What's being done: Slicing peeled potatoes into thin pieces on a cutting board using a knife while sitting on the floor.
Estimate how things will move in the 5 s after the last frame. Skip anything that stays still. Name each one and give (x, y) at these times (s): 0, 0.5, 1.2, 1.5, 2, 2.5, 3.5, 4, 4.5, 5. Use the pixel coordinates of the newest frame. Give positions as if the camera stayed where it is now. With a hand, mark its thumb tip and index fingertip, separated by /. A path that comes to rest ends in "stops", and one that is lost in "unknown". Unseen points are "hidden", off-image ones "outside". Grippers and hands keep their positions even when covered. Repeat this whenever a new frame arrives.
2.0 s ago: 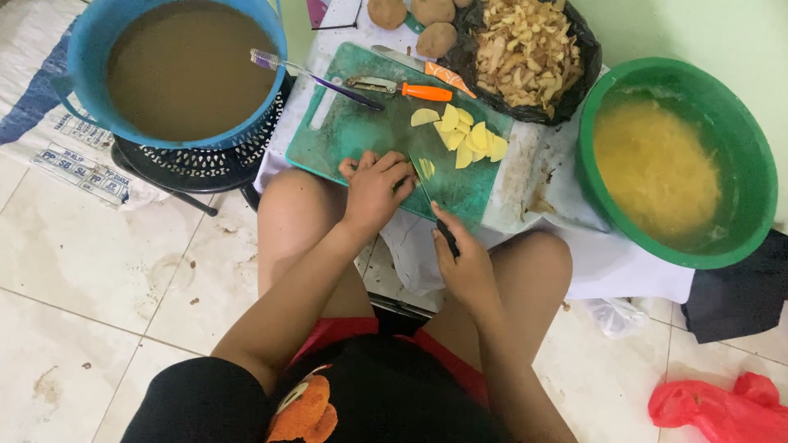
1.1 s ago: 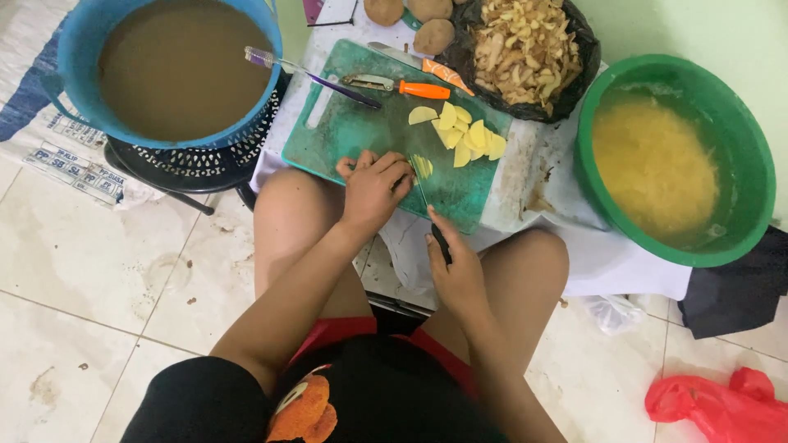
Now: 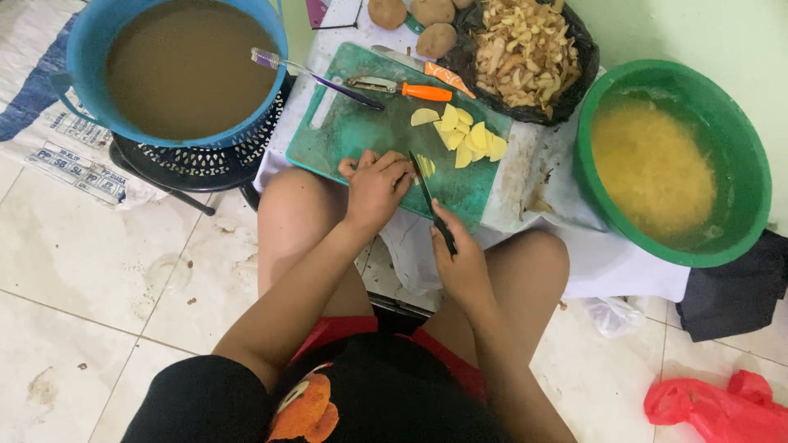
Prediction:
black-handled knife: (432, 206) (439, 207) (431, 209) (433, 205) (429, 209) (432, 204) (448, 211) (451, 218) (492, 223) (461, 214)
left hand: (413, 165)/(409, 175) (410, 173)/(411, 172) (416, 170)/(416, 167) (414, 169)/(411, 168) (413, 171)/(412, 168) (421, 176)/(412, 171) (440, 219)/(446, 199) (438, 199)/(436, 182) (425, 182)/(426, 165) (415, 178)/(423, 155)
right hand: (437, 229)/(435, 201) (441, 231)/(440, 203) (434, 234)/(433, 207) (437, 230)/(436, 202) (432, 234)/(432, 208) (438, 227)/(437, 202) (449, 240)/(445, 218) (454, 250)/(450, 226) (510, 244)/(505, 224) (478, 226)/(471, 207)

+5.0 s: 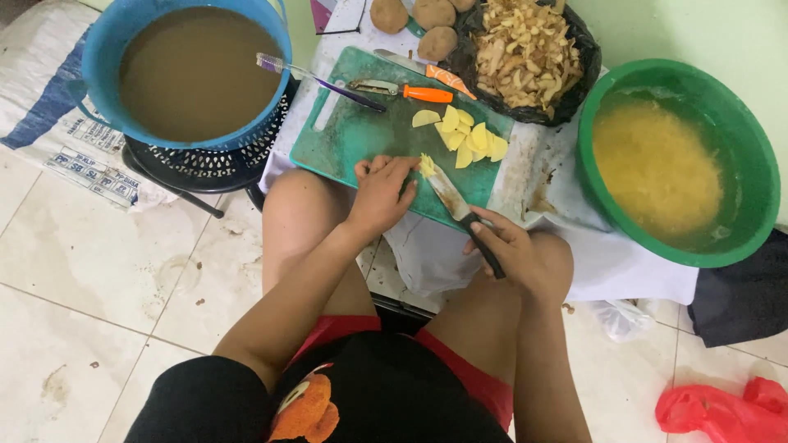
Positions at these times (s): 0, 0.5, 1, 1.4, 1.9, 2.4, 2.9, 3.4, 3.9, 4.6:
black-handled knife: (462, 215) (596, 180) (638, 205) (668, 196) (493, 210) (453, 205) (441, 193) (446, 206) (440, 193) (445, 209)
thin-cut potato strips: (426, 166) (588, 108) hidden hidden hidden hidden hidden hidden hidden hidden
half-moon potato slice: (426, 118) (426, 118) (437, 119) (432, 119) (433, 171) (428, 171) (430, 172) (430, 168) stops
left hand: (415, 180)/(423, 156) (413, 177)/(414, 153) (426, 128)/(425, 108) (430, 130)/(417, 103) (424, 172)/(431, 169) (424, 181)/(432, 169) (430, 178)/(425, 180) (429, 176)/(424, 173) (429, 173)/(429, 166) (425, 174)/(429, 165)
right hand: (478, 227)/(472, 209) (619, 204)/(613, 188) (644, 225)/(652, 207) (662, 227)/(678, 201) (495, 236)/(499, 215) (457, 231)/(457, 203) (442, 225)/(443, 196) (448, 239)/(449, 207) (445, 223)/(443, 193) (448, 236)/(447, 205)

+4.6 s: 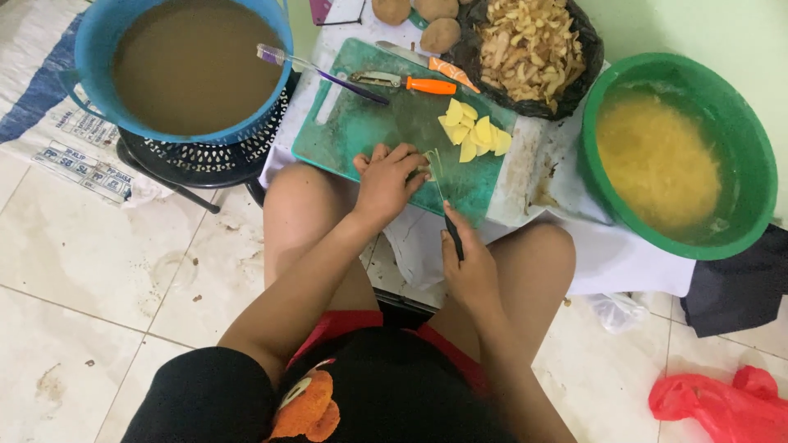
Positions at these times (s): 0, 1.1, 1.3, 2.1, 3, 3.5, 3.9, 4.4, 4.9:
black-handled knife: (445, 208) (438, 193) (436, 196) (436, 185) (431, 193) (437, 212) (433, 193) (438, 208) (433, 204)
left hand: (425, 173)/(429, 164) (426, 172)/(423, 166) (423, 173)/(422, 168) (423, 172)/(419, 170) (419, 172)/(418, 171) stops
right hand: (448, 236)/(447, 204) (442, 222)/(441, 193) (440, 223)/(440, 194) (440, 214)/(439, 184) (435, 221)/(435, 191) (440, 239)/(438, 207) (438, 221)/(437, 192) (444, 236)/(442, 206) (436, 233)/(437, 203)

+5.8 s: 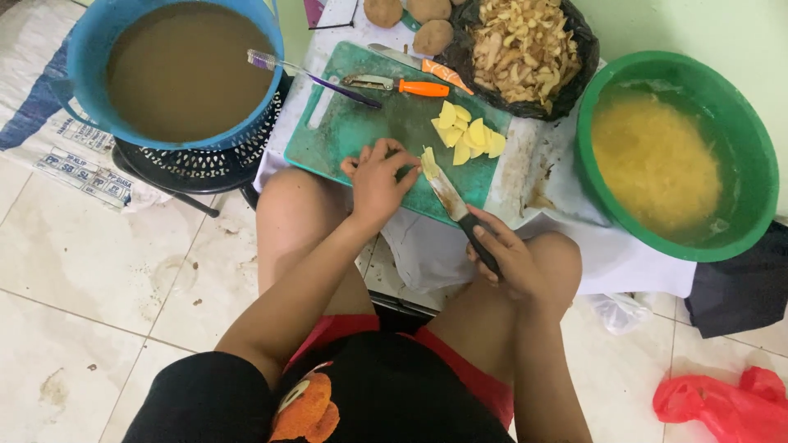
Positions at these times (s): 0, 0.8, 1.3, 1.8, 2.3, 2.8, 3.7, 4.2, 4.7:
black-handled knife: (459, 213) (618, 172) (646, 158) (456, 197) (436, 200) (430, 190) (434, 204) (432, 214) (430, 200)
half-moon potato slice: hidden hidden (454, 120) (419, 160) stops
left hand: (417, 166)/(423, 164) (475, 153)/(483, 131) (458, 115)/(455, 115) (411, 151)/(412, 141) (411, 173)/(416, 163) (417, 177)/(416, 168) (417, 175)/(414, 169) stops
right hand: (480, 229)/(469, 207) (618, 193)/(627, 178) (636, 197)/(653, 169) (466, 221)/(463, 198) (441, 226)/(441, 196) (434, 218)/(432, 191) (441, 227)/(435, 201) (438, 239)/(434, 213) (437, 226)/(433, 199)

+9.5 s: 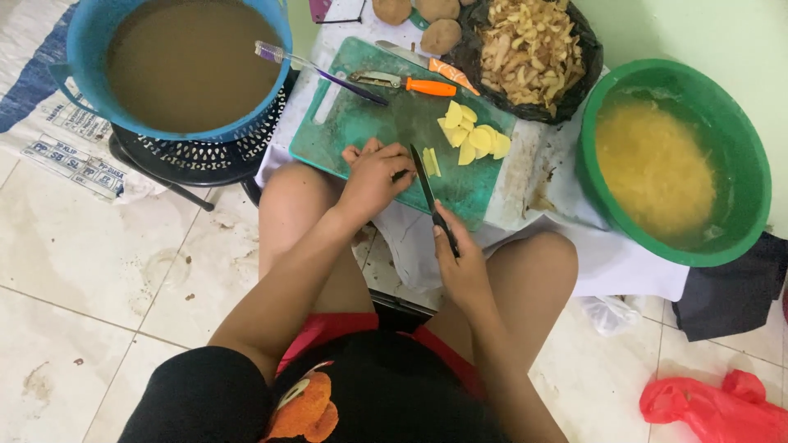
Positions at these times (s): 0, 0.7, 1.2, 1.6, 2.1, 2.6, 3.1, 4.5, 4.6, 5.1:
black-handled knife: (433, 203) (441, 190) (462, 195) (523, 202) (530, 213) (511, 212) (436, 200) (443, 215) (445, 209) (431, 192)
small potato slice: hidden hidden hidden hidden hidden (457, 121) (410, 158) (412, 168) stops
left hand: (415, 174)/(416, 172) (416, 175)/(418, 171) (417, 176)/(421, 171) (426, 169)/(434, 154) (482, 154)/(479, 142) (456, 122)/(457, 120) (403, 159)/(407, 155) (413, 173)/(416, 167) stops
right hand: (442, 226)/(437, 200) (449, 216)/(443, 190) (477, 218)/(475, 192) (535, 223)/(535, 196) (545, 233)/(546, 206) (518, 234)/(523, 220) (447, 226)/(442, 198) (452, 240)/(447, 212) (455, 235)/(448, 206) (436, 219)/(433, 191)

